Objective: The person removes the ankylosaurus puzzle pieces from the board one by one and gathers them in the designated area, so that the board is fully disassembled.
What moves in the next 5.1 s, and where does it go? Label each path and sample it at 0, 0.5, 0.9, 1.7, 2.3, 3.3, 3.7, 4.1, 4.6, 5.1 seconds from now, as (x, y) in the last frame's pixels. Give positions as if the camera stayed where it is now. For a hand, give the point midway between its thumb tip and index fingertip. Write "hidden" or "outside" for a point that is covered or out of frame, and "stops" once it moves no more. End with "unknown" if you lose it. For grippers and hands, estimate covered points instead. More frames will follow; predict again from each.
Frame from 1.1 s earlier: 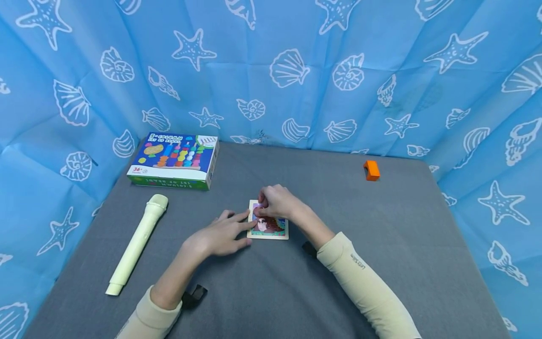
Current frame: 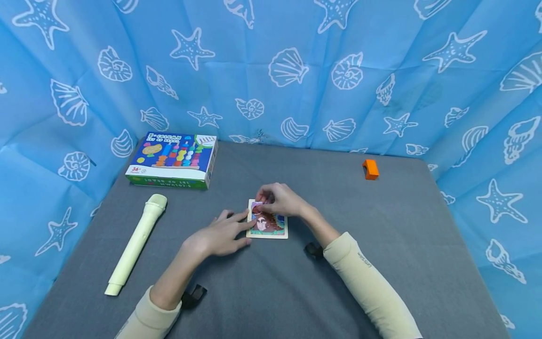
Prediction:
purple and brown corner puzzle piece: (258, 206) (266, 204) (284, 199) (309, 199) stops
left hand: (258, 231) (259, 231) (258, 231) (259, 231) (259, 230) (267, 235) stops
right hand: (263, 206) (272, 202) (291, 197) (317, 196) (318, 195) (287, 203) (272, 207) (267, 209) (266, 210) (268, 205)

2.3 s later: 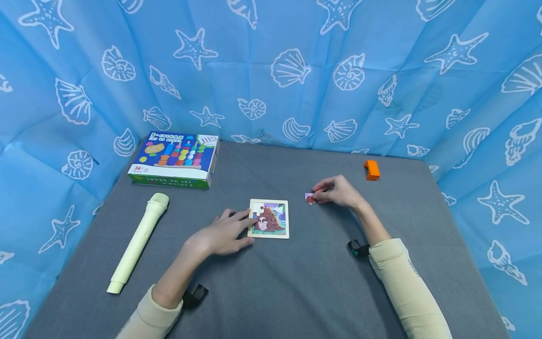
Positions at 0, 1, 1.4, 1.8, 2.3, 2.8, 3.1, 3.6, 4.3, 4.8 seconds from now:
left hand: (261, 230) (269, 234) stops
right hand: (320, 195) (289, 202) (274, 207) (268, 209) (268, 209) (269, 204) (272, 203) stops

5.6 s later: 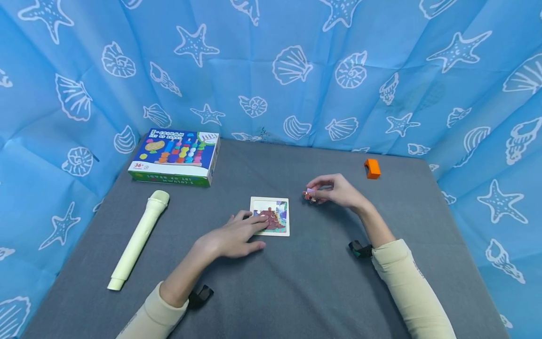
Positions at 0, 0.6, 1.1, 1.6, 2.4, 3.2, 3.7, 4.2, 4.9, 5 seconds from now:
purple and brown edge puzzle piece: (310, 194) (326, 194) (326, 196) hidden hidden (328, 196) stops
right hand: (314, 192) (331, 193) (332, 193) (324, 193) (289, 202) (285, 206) (284, 206) (284, 206) (289, 203) (293, 202)

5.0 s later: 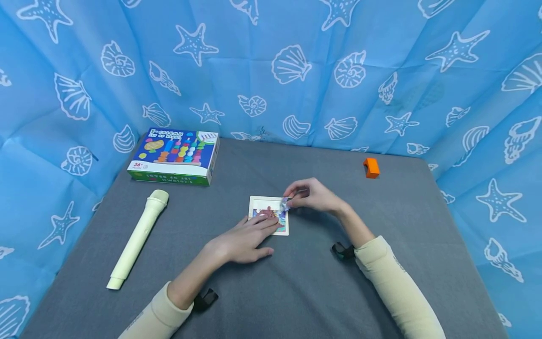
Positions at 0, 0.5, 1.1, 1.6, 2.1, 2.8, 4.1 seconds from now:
purple and green corner puzzle piece: (285, 202) (320, 198) (343, 196) stops
right hand: (292, 201) (327, 195) (348, 193) (349, 192) (346, 190) (312, 197) (262, 211)

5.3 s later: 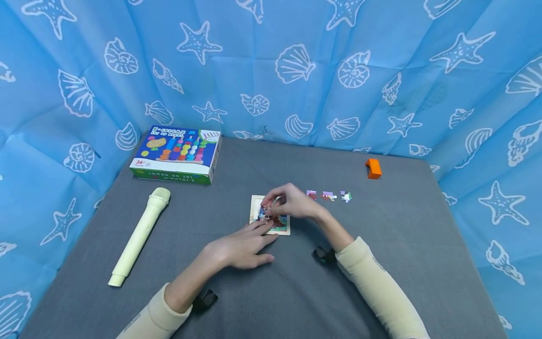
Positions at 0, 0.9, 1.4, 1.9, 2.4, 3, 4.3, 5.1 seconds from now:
blue and brown edge puzzle piece: (263, 212) (312, 209) stops
reddish-brown cross-shaped puzzle piece: (271, 214) (271, 214) (271, 214) (271, 214) (271, 214) (272, 214) (288, 210) (331, 208)
right hand: (270, 210) (317, 207) (319, 207) (309, 207) (290, 209) (277, 210) (294, 207) (339, 203)

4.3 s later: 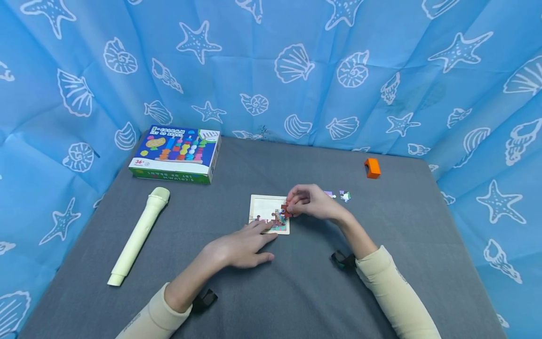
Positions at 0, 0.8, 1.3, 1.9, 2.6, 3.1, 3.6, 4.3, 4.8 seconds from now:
reddish-brown cross-shaped puzzle piece: (287, 209) (330, 207) (331, 210) stops
blue and teal edge puzzle piece: (280, 216) (280, 216) (280, 216) (280, 216) (280, 216) (280, 216) (280, 213) (280, 213) (297, 213)
right hand: (293, 206) (338, 203) (337, 206) (333, 205) (307, 207) (288, 213) (284, 213) (284, 213) (304, 210)

